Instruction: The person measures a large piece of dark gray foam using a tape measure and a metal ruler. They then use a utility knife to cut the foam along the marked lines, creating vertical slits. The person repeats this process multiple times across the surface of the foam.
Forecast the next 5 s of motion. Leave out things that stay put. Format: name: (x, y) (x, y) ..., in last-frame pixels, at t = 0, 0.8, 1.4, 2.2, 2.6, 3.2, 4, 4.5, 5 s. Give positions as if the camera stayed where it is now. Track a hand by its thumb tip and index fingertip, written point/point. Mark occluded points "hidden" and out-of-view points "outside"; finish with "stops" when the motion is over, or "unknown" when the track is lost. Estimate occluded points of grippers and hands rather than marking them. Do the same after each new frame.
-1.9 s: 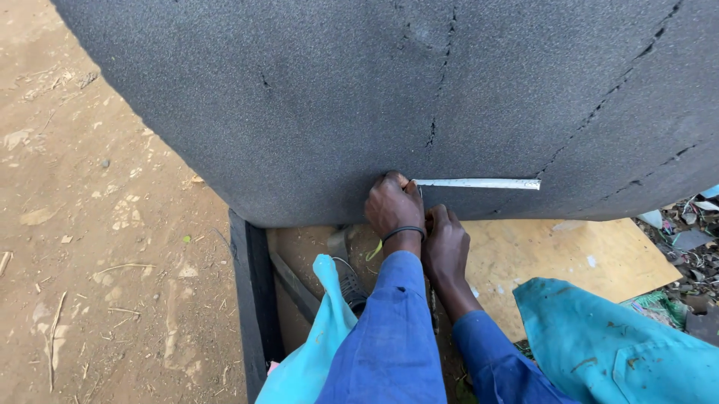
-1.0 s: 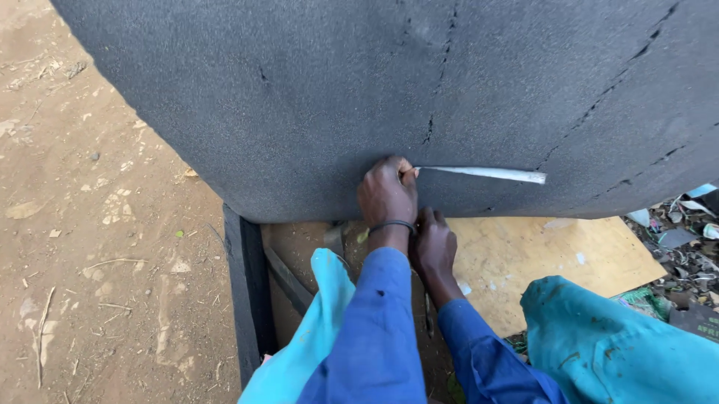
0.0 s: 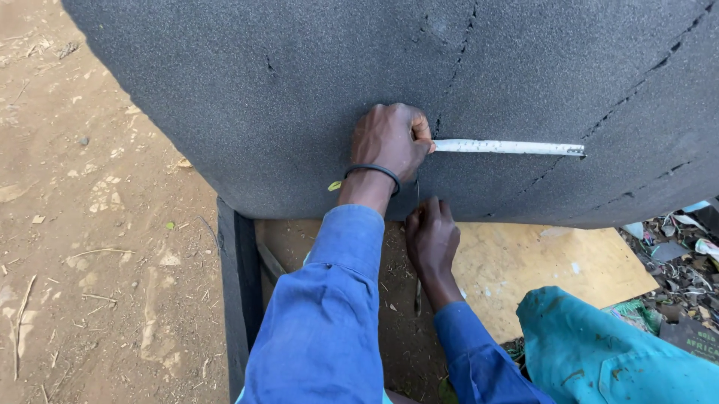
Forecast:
yellow tape measure with white blade: (481, 146) (480, 147) (480, 146) (433, 229) (437, 221) (435, 216) stops
long thin knife: (418, 247) (418, 236) (415, 242) (494, 270) (493, 269) (495, 258) (458, 228) (414, 240) (413, 244)
left hand: (418, 142)/(423, 150) (422, 144)/(424, 149) (421, 145)/(425, 150) (399, 226)/(400, 230) (405, 217)/(403, 221) (399, 219)/(396, 220) stops
right hand: (418, 215)/(423, 212) (419, 206)/(425, 205) (414, 229)/(420, 224) (490, 229)/(492, 226) (492, 226)/(500, 226) (494, 219)/(501, 219) (454, 216)/(446, 225) (408, 233)/(405, 229) (411, 240)/(413, 239)

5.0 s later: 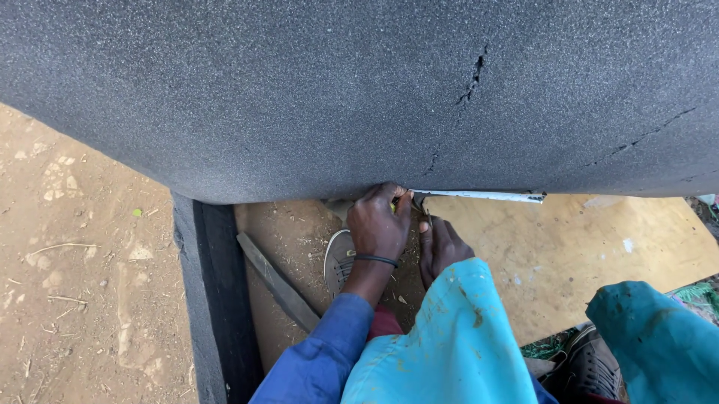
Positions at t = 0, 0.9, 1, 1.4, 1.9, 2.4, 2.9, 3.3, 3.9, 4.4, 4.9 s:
yellow tape measure with white blade: (456, 193) (455, 191) (456, 190) (457, 189) (455, 190) (455, 192) (457, 193) (465, 192) (481, 164) (485, 165) (487, 164)
long thin knife: (427, 230) (429, 221) (430, 220) (430, 224) (431, 225) (416, 249) (416, 250) (418, 253) (420, 237) stops
right hand: (424, 226)/(426, 222) (422, 199)/(429, 207) (422, 199)/(430, 206) (426, 206)/(424, 194) (426, 205)/(424, 191) (414, 218)/(416, 226) (415, 214)/(417, 218) (416, 212)/(419, 212) (414, 212)/(419, 214) (415, 222)/(419, 218) (416, 209)/(418, 210)

